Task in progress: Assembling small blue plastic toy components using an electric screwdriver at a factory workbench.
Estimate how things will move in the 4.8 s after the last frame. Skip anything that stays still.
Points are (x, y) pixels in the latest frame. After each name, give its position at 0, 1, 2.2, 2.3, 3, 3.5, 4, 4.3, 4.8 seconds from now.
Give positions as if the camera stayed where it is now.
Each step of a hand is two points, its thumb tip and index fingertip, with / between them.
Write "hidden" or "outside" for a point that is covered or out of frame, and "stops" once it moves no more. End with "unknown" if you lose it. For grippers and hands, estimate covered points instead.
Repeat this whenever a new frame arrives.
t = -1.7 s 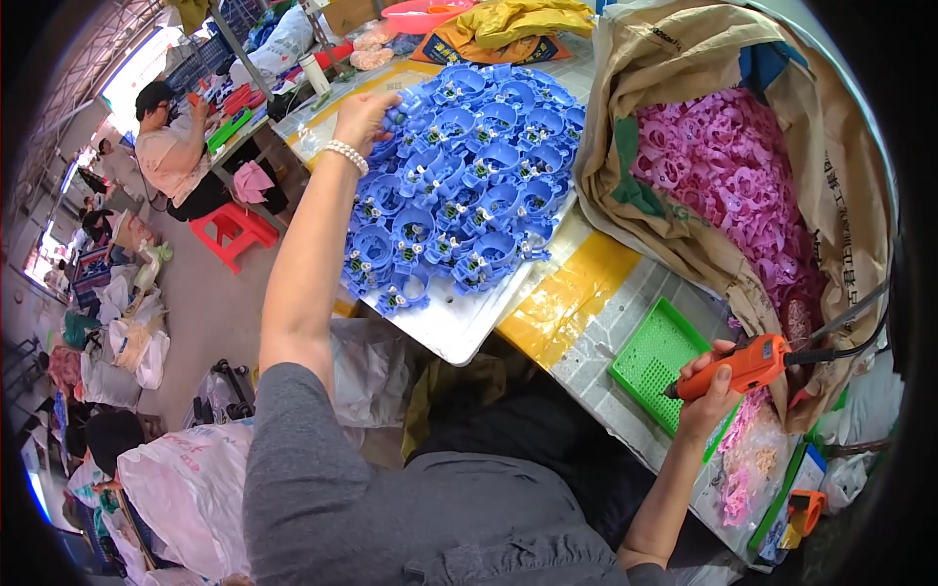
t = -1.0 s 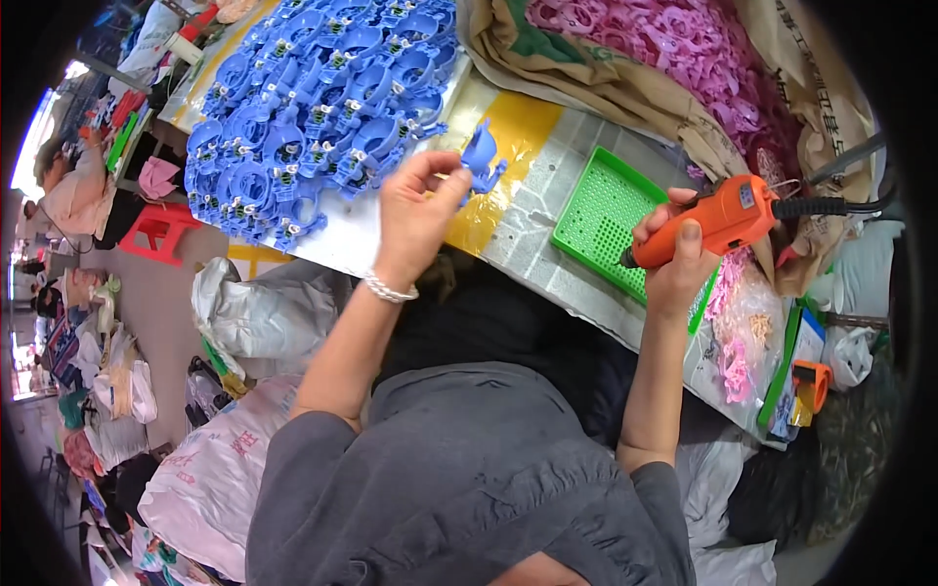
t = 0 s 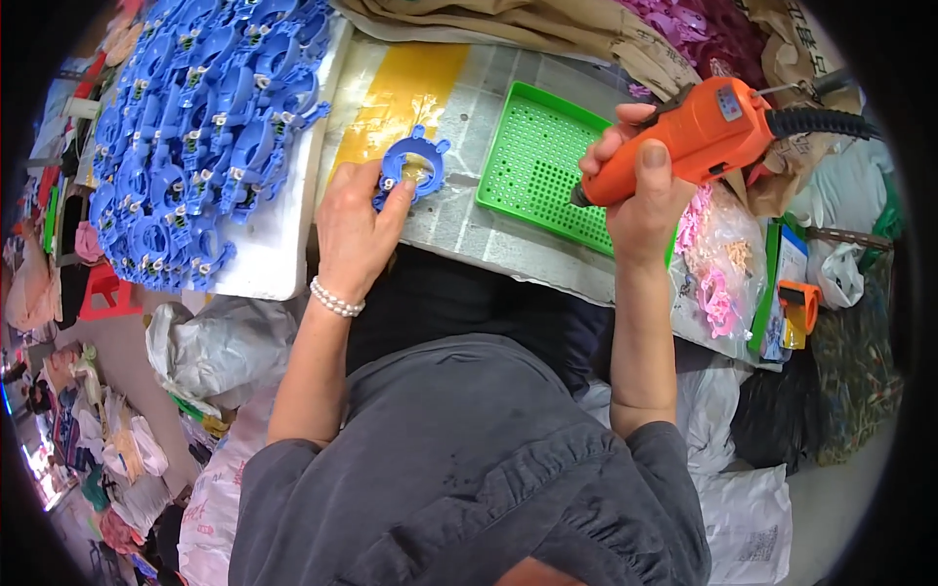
orange electric screwdriver: (682, 142) (664, 149) (642, 177) (640, 175) (661, 273) (649, 280) (632, 275) (660, 246) (640, 168)
blue plastic toy shell: (410, 168) (464, 224) (465, 230) (466, 232) (481, 228) (490, 231) (485, 235) (481, 234) (481, 248)
left hand: (406, 186)/(387, 170) (465, 241)/(477, 214) (487, 271)/(473, 220) (489, 272)/(475, 221) (504, 266)/(486, 226) (512, 271)/(495, 232) (507, 275)/(489, 237) (503, 271)/(484, 233) (494, 290)/(483, 246)
right hand: (644, 136)/(627, 109) (635, 147)/(609, 111) (639, 186)/(579, 141) (637, 187)/(578, 139) (738, 367)/(626, 176) (704, 370)/(596, 190) (624, 336)/(546, 213) (727, 339)/(624, 158) (664, 178)/(580, 125)

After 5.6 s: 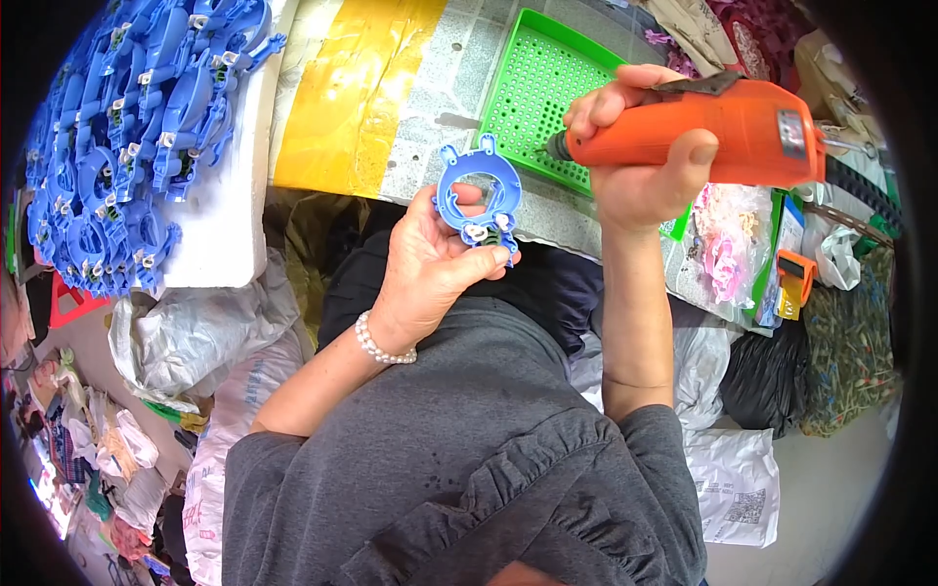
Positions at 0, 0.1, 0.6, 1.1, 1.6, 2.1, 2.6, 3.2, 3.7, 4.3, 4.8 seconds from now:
orange electric screwdriver: (696, 132) (717, 151) (713, 303) (686, 298) (712, 362) (725, 304) (736, 160) (719, 142) (728, 162) (722, 144) (731, 158)
blue plastic toy shell: (479, 196) (480, 197) (487, 193) (489, 195) (504, 226) (331, 244) hidden hidden hidden hidden hidden
left hand: (504, 250)/(478, 198) (503, 250)/(477, 199) (511, 247)/(479, 189) (516, 247)/(486, 197) (505, 275)/(485, 215) (336, 265)/(304, 240) (356, 282)/(349, 261) unknown
right hand: (728, 151)/(619, 66) (764, 188)/(644, 68) (757, 429)/(708, 196) (726, 410)/(619, 186) (747, 478)/(725, 275) (777, 418)/(740, 198) (746, 182)/(682, 76) (710, 149)/(671, 83) (712, 166)/(681, 106) (700, 149)/(671, 91) (708, 155)/(681, 101)

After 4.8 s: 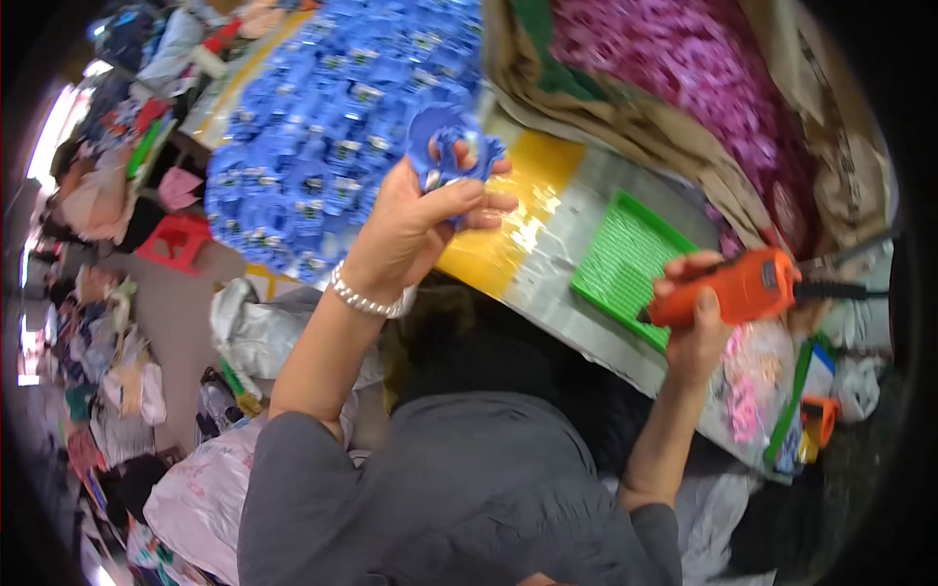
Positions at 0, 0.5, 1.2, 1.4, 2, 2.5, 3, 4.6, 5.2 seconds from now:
orange electric screwdriver: (724, 292) (723, 261) (702, 264) (701, 266) (699, 261) (720, 317) (683, 332) (701, 284) (697, 278)
blue plastic toy shell: (448, 151) (552, 312) (563, 300) (564, 296) (563, 300) (567, 299) (564, 299) (551, 304) (555, 304)
left hand: (480, 186)/(473, 157) (570, 343)/(569, 310) (581, 331)/(578, 297) (579, 336)/(579, 294) (577, 339)/(574, 302) (580, 338)/(575, 304) (579, 337)/(574, 304) (568, 339)/(569, 303) (567, 343)/(571, 304)
right hand: (704, 289)/(698, 256) (697, 251)/(690, 229) (689, 260)/(670, 232) (690, 262)/(669, 233) (690, 258)/(662, 228) (757, 361)/(688, 250) (702, 367)/(642, 268) (692, 290)/(655, 245) (686, 283)/(654, 244)

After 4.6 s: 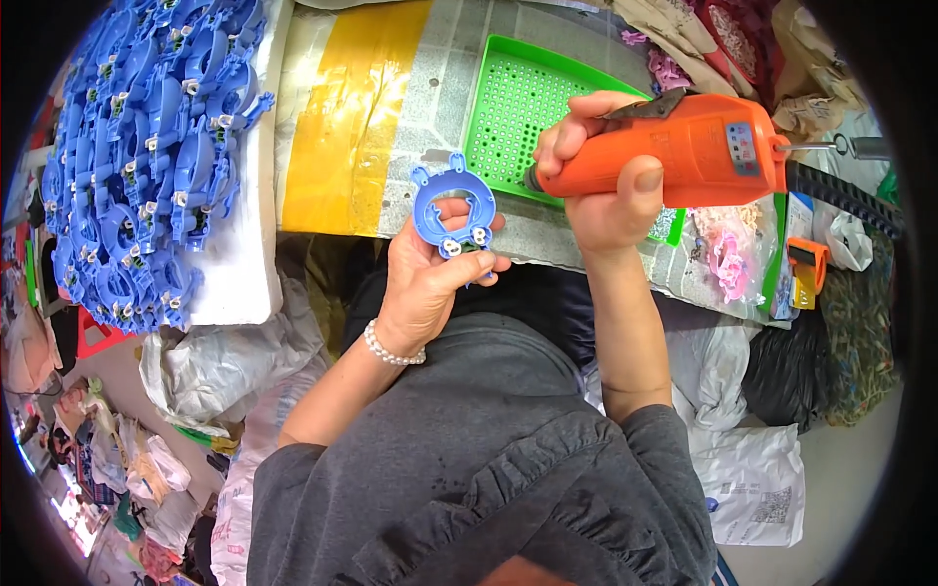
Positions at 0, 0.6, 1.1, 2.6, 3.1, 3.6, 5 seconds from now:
orange electric screwdriver: (667, 152) (657, 144) (729, 212) (708, 145) (734, 121) (701, 73) (743, 196)
blue plastic toy shell: (454, 212) (460, 212) (477, 217) (355, 262) hidden hidden hidden
left hand: (489, 255)/(477, 205) (489, 260)/(480, 204) (501, 264)/(486, 222) (379, 283)/(351, 254) (370, 275)/(359, 257) (748, 148)/(714, 59) (789, 280)/(785, 176)
right hand: (658, 169)/(575, 101) (646, 158)/(573, 100) (791, 293)/(665, 109) (728, 135)/(681, 67) (710, 107)/(680, 66) (626, 105)/(671, 31) (622, 231)/(704, 183)

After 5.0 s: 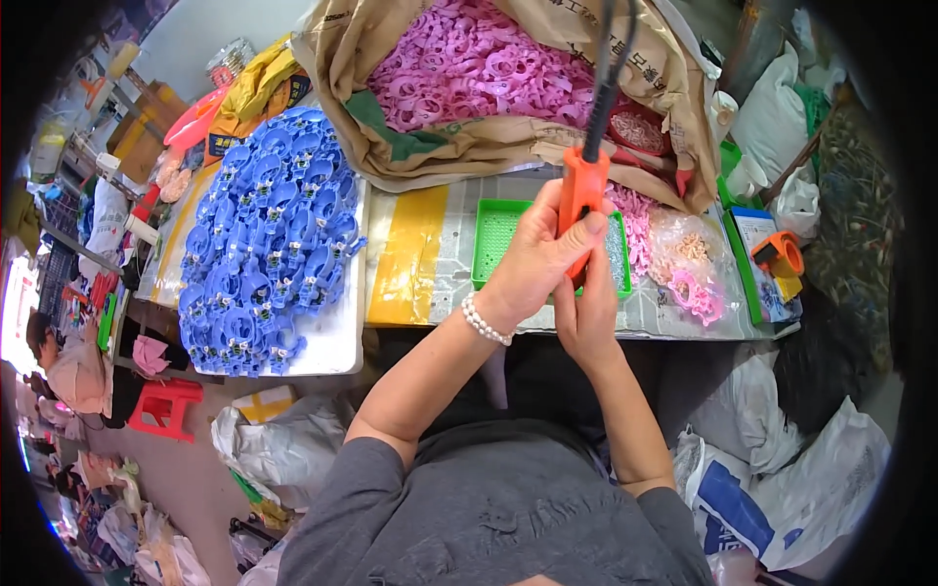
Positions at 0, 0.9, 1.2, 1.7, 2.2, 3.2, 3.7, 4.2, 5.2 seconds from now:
orange electric screwdriver: (580, 209) (576, 190) (580, 186) (581, 182) (559, 146) (578, 101) stops
left hand: (594, 216)/(593, 184) (566, 248)/(588, 224) (560, 238)/(584, 223) (579, 249)/(574, 211) (565, 194)/(550, 164) (479, 223)/(505, 173) (481, 236)/(506, 187) (435, 233)/(476, 184) (557, 212)/(498, 150)
right hand: (556, 275)/(587, 225) (565, 267)/(583, 237) (597, 239)/(602, 220) (627, 248)/(600, 241) (575, 161)/(552, 156) (506, 282)/(515, 189) (485, 328)/(509, 243) (468, 381)/(465, 294) (517, 281)/(511, 224)

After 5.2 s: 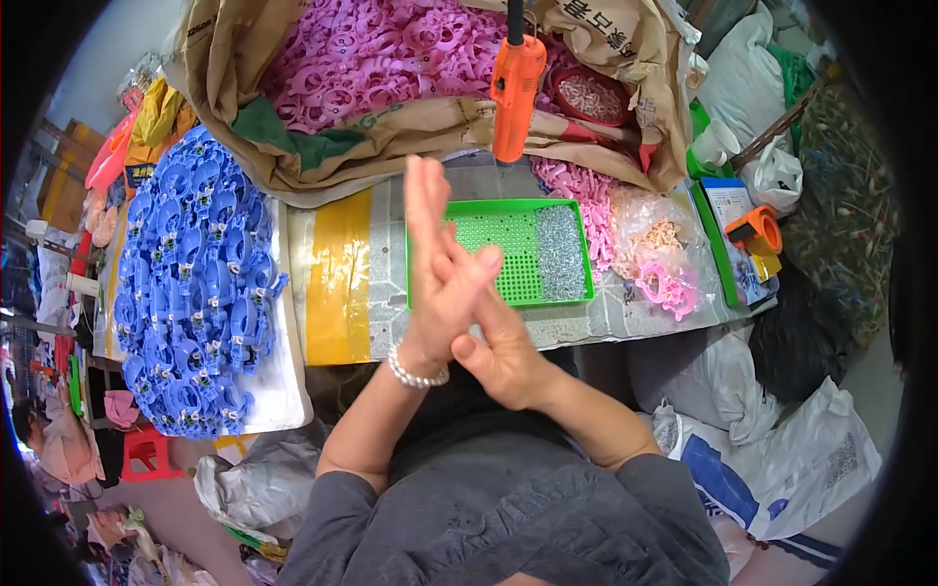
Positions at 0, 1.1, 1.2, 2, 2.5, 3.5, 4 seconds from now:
orange electric screwdriver: (514, 98) (490, 195) (502, 198) (447, 216) (433, 186) (444, 187) (466, 171)
blue plastic toy shell: hidden hidden hidden hidden (121, 258) (126, 200) (242, 252)
left hand: (495, 247)/(413, 162) (506, 263)/(474, 238) (514, 264)/(485, 236) (336, 317)/(290, 274) (121, 262)/(115, 260) (136, 204)/(126, 205) (241, 268)/(243, 242)
right hand: (453, 344)/(439, 260) (457, 218)/(450, 190) (470, 211)/(459, 183) (466, 212)/(454, 194) (450, 186)/(447, 177) (452, 193)/(453, 180) (461, 167)/(450, 163)

